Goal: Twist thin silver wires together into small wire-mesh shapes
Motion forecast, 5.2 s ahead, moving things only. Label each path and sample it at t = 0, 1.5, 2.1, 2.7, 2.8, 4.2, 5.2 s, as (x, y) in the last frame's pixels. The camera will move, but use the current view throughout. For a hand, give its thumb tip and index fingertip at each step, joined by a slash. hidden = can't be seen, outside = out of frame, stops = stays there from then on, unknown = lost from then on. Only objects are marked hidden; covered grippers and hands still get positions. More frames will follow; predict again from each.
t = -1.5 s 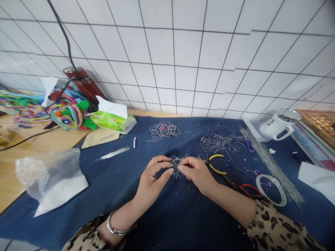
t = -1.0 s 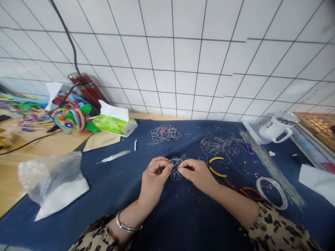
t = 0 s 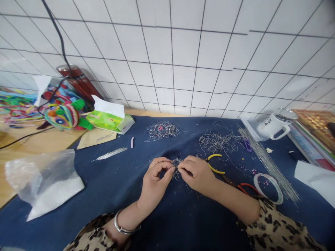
small silver wire-mesh shape: (177, 171) (177, 175) (178, 177) (178, 178) (178, 178) (182, 189) (180, 190)
left hand: (172, 168)/(173, 169) (170, 168)/(175, 167) (173, 172)/(175, 170) (172, 169)/(177, 168) (172, 169)/(177, 168) (171, 173)/(177, 174) (168, 176)/(173, 178)
right hand: (181, 168)/(178, 171) (182, 169)/(179, 171) (183, 168)/(180, 171) (182, 169)/(178, 170) (182, 169)/(178, 170) (180, 174)/(177, 176) (178, 174)/(176, 175)

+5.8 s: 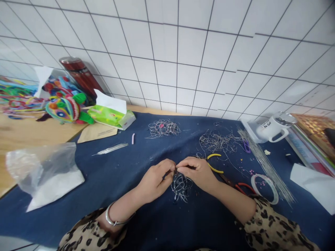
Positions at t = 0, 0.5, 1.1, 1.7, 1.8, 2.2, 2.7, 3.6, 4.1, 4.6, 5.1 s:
small silver wire-mesh shape: (180, 185) (180, 189) (172, 192) (171, 183) (171, 182) (175, 189) (176, 185) (178, 186) (175, 185) (174, 180) (174, 180)
left hand: (170, 173)/(175, 174) (173, 173)/(177, 173) (178, 172)/(178, 171) (175, 170)/(175, 171) (175, 172)/(176, 173) (172, 173)/(172, 175) (175, 172)/(172, 175) (171, 175)/(174, 179) (170, 177)/(173, 180) (172, 175)/(169, 174) (174, 178)/(174, 180)
right hand: (180, 169)/(176, 170) (177, 173)/(176, 175) (181, 170)/(180, 173) (179, 169)/(179, 171) (179, 169)/(180, 171) (179, 172)/(182, 173) (179, 177)/(180, 178) (178, 174)/(176, 176) (179, 177)/(175, 176) (182, 175)/(180, 177) (181, 174)/(180, 178)

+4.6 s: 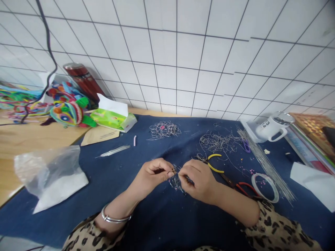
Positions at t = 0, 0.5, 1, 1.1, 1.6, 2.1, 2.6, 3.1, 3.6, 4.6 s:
small silver wire-mesh shape: (176, 180) (176, 179) (175, 181) (174, 187) (174, 192) (176, 191) (177, 192) (178, 195) (182, 190) (175, 169)
left hand: (173, 174)/(171, 174) (176, 177)/(175, 179) (173, 177)/(170, 176) (172, 177)/(171, 177) (169, 175)/(172, 178) (170, 175)/(174, 177) (173, 177)/(177, 178) (178, 180)/(177, 182) (176, 174)/(175, 177) (165, 162)/(164, 166)
right hand: (183, 175)/(181, 177) (182, 174)/(182, 177) (181, 177)/(179, 180) (181, 177)/(177, 175) (181, 175)/(177, 174) (182, 171)/(176, 169) (182, 176)/(180, 177) (184, 176)/(184, 178) (185, 172)/(185, 175) (188, 171)/(189, 174)

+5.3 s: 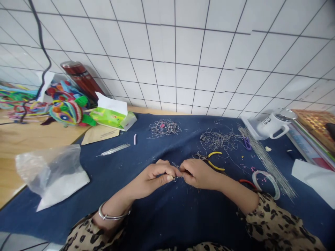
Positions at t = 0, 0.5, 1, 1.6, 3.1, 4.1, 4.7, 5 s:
small silver wire-mesh shape: (177, 173) (175, 173) (175, 173) (175, 172) (175, 178) (165, 200) (166, 199) (172, 181)
left hand: (173, 178)/(175, 181) (173, 172)/(174, 175) (171, 174)/(172, 177) (173, 178)/(176, 182) (173, 177)/(170, 177) (171, 176)/(172, 178) (174, 177)/(175, 180) (171, 172)/(171, 175)
right hand: (185, 174)/(183, 176) (182, 176)/(183, 179) (181, 173)/(182, 178) (180, 180)/(181, 183) (179, 182)/(179, 181) (179, 175)/(175, 178) (182, 177)/(181, 179) (184, 177)/(183, 179)

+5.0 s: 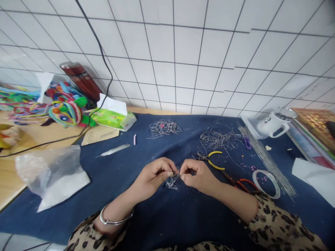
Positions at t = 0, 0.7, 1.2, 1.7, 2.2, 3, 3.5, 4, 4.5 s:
small silver wire-mesh shape: (172, 181) (169, 172) (174, 169) (179, 167) (178, 166) (179, 158) (178, 163) (173, 164) (171, 163)
left hand: (171, 172)/(171, 175) (166, 159)/(162, 162) (165, 157)/(165, 157) (174, 170)/(177, 164) (165, 163)/(165, 165) (173, 168)/(178, 158) (171, 168)/(174, 160) (169, 170)/(166, 165) (169, 170)/(165, 161)
right hand: (184, 177)/(183, 179) (183, 172)/(181, 175) (174, 176)/(174, 164) (180, 174)/(175, 166) (181, 163)/(184, 160) (180, 163)/(183, 154) (176, 170)/(181, 158) (183, 165)/(183, 158) (180, 170)/(175, 167)

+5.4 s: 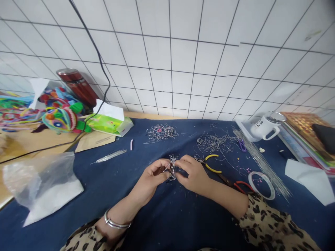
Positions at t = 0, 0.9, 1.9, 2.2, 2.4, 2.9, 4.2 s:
small silver wire-mesh shape: (172, 167) (180, 169) (159, 153) (154, 162) (151, 161) (152, 161) (144, 163)
left hand: (171, 173)/(171, 168) (164, 164)/(162, 166) (142, 163)/(146, 158) (138, 166)/(141, 160) (141, 165)/(139, 158) (135, 165)/(138, 167) (142, 165)/(136, 162)
right hand: (178, 172)/(173, 164) (191, 165)/(193, 164) (169, 147)/(168, 145) (157, 155)/(158, 152) (153, 159)/(154, 155) (160, 153)/(161, 150) (157, 162)/(156, 163)

